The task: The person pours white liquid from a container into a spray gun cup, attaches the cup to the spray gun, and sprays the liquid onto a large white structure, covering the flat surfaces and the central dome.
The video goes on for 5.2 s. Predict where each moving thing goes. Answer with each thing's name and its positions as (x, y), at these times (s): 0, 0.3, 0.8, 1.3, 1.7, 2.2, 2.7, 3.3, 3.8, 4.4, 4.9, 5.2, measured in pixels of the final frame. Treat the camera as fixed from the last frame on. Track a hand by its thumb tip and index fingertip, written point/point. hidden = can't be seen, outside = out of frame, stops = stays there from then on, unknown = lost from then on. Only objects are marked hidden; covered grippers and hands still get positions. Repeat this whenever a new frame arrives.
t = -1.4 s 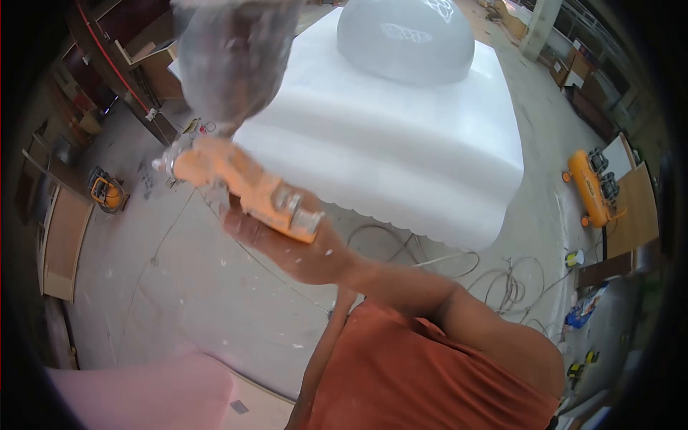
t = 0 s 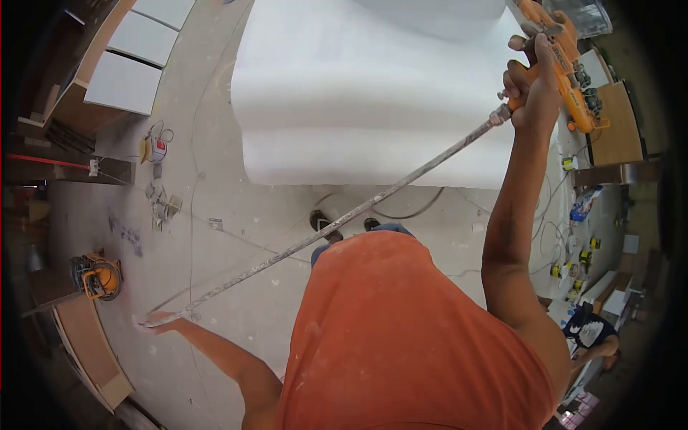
orange spray gun with metal cup: (550, 41) (526, 36) outside outside hidden hidden hidden hidden outside outside outside outside
paint-stained air hose: (344, 219) (356, 204) (418, 144) (462, 102) (472, 48) (477, 32) (481, 34) (478, 25) (480, 41) (487, 60) (491, 79) (490, 80)
left hand: (143, 311)/(136, 313) (200, 285)/(196, 286) (252, 257)/(250, 262) (269, 225)/(266, 233) (280, 204)/(274, 212) (292, 181)/(286, 193) (295, 154)/(288, 165) (268, 151)/(264, 164) (268, 165)/(266, 176) (280, 162)/(277, 175) (270, 175)/(269, 189) (281, 168)/(278, 181)
right hand: (542, 41)/(523, 33) (510, 38)/(497, 39) outside outside unknown

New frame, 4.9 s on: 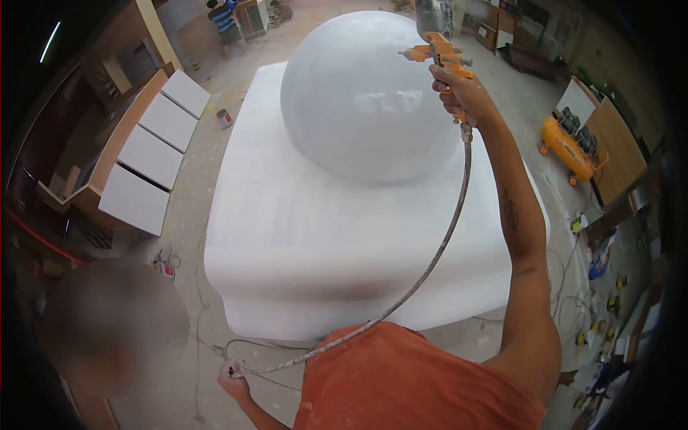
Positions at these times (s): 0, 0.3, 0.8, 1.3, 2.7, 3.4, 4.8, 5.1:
orange spray gun with metal cup: (441, 54) (489, 70) (463, 87) (468, 109) (485, 131) (439, 159) (443, 190) (442, 198)
round spray cup lid: hidden (494, 19) (466, 25) (475, 48) (501, 76) (455, 96) (458, 131) (457, 143)
paint-stained air hose: (409, 293) (414, 285) (410, 301) (404, 305) (401, 300) (367, 324) (388, 335) (385, 335)
left hand: (234, 362)/(236, 370) (244, 356)/(243, 363) (244, 362)/(245, 369) (243, 364)/(243, 372) (254, 375)/(253, 378) (244, 383)/(243, 384) (256, 386)/(256, 395) (254, 386)/(254, 392)
right hand: (435, 67)/(440, 78) (479, 81)/(483, 94) (455, 105)/(462, 120) (456, 124)/(463, 140) (471, 143)/(472, 157) (427, 175)/(431, 190) (432, 206)/(437, 218) (433, 213)/(436, 224)

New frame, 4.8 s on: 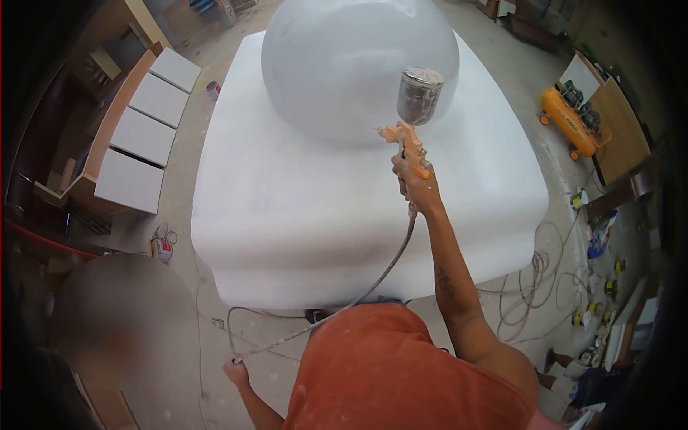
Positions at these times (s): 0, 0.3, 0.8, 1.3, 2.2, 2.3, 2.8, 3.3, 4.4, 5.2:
orange spray gun with metal cup: (409, 141) (410, 150) (491, 122) (396, 158) (472, 138) (456, 145) (357, 172) (461, 150) (382, 173) (472, 144)
round spray cup lid: (423, 76) (424, 90) (516, 79) (414, 104) (498, 95) (481, 102) (371, 114) (484, 108) (396, 122) (490, 106)
paint-stained air hose: (358, 300) (355, 300) (387, 277) (333, 302) (373, 279) (362, 288) (309, 303) (370, 285) (332, 304) (378, 281)
left hand: (237, 353)/(238, 362) (235, 353)/(235, 359) (254, 342)/(253, 349) (228, 357)/(231, 367) (248, 343)/(248, 351) (242, 348)/(243, 356) (227, 362)/(229, 373) (252, 346)/(250, 355) (233, 351)/(235, 359) (248, 338)/(249, 348)
right hand: (396, 158)/(403, 171) (400, 167)/(404, 180) (475, 130)/(475, 142) (385, 174)/(389, 186) (460, 146)/(460, 155) (445, 155)/(445, 164) (346, 189)/(351, 198) (448, 159)/(448, 170) (371, 186)/(374, 197) (459, 152)/(459, 161)

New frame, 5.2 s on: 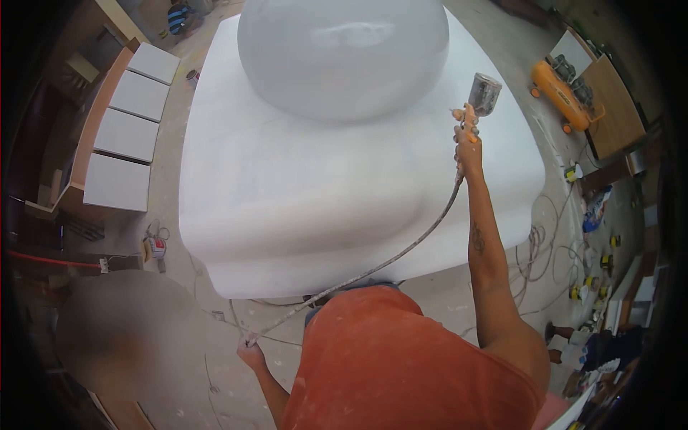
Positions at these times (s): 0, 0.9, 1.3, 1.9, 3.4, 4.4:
orange spray gun with metal cup: (470, 119) (292, 147) (320, 158) (414, 151) (342, 183) (300, 207)
round spray cup lid: (488, 80) (297, 89) (337, 100) (435, 101) (346, 109) (301, 138)
paint-stained air hose: (376, 269) (286, 303) (295, 307) (351, 291) (321, 296) (275, 319)
left hand: (249, 334)/(251, 344) (238, 366)/(242, 374) (234, 356)/(236, 363) (247, 344)/(246, 353) (262, 347)/(259, 351) (218, 324)/(218, 328)
right hand: (456, 128)/(456, 138) (282, 161)/(287, 173) (308, 173)/(309, 184) (399, 162)/(401, 174) (329, 201)/(330, 208) (291, 218)/(297, 234)

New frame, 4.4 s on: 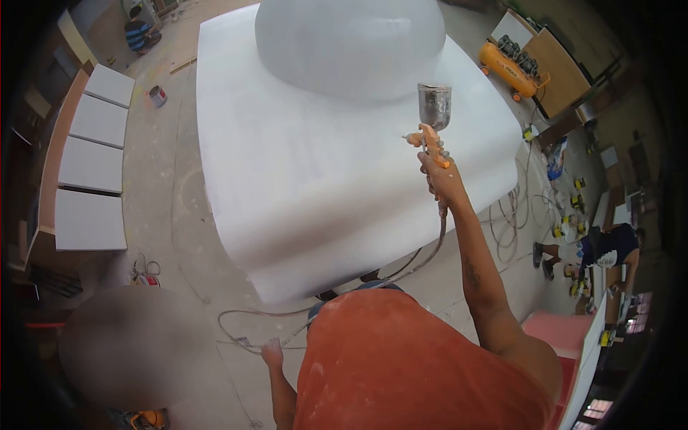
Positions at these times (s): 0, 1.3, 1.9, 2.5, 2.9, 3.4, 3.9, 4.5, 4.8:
orange spray gun with metal cup: (431, 142) (397, 131) (407, 134) (401, 142) (396, 137) (407, 131) (415, 132) (417, 155) (407, 178)
round spray cup lid: (434, 87) (399, 81) (413, 88) (403, 92) (386, 85) (399, 85) (413, 92) (410, 115) (394, 139)
paint-stained air hose: (382, 285) (361, 285) (337, 287) (343, 305) (375, 291) (376, 284) (374, 287) (398, 294) (404, 297)
left hand: (276, 338)/(275, 344) (266, 350)/(268, 353) (238, 339)/(241, 348) (248, 357)/(251, 364) (260, 358)/(266, 366) (264, 351)/(267, 359) (291, 353)/(293, 360) (304, 351)/(307, 359) (304, 357)/(309, 364)
right hand: (422, 154)/(427, 168) (387, 144)/(394, 154) (395, 144)/(399, 154) (393, 151)/(398, 161) (390, 153)/(398, 161) (401, 145)/(409, 154) (408, 141)/(413, 149) (413, 166)/(418, 171) (407, 189)/(408, 194)

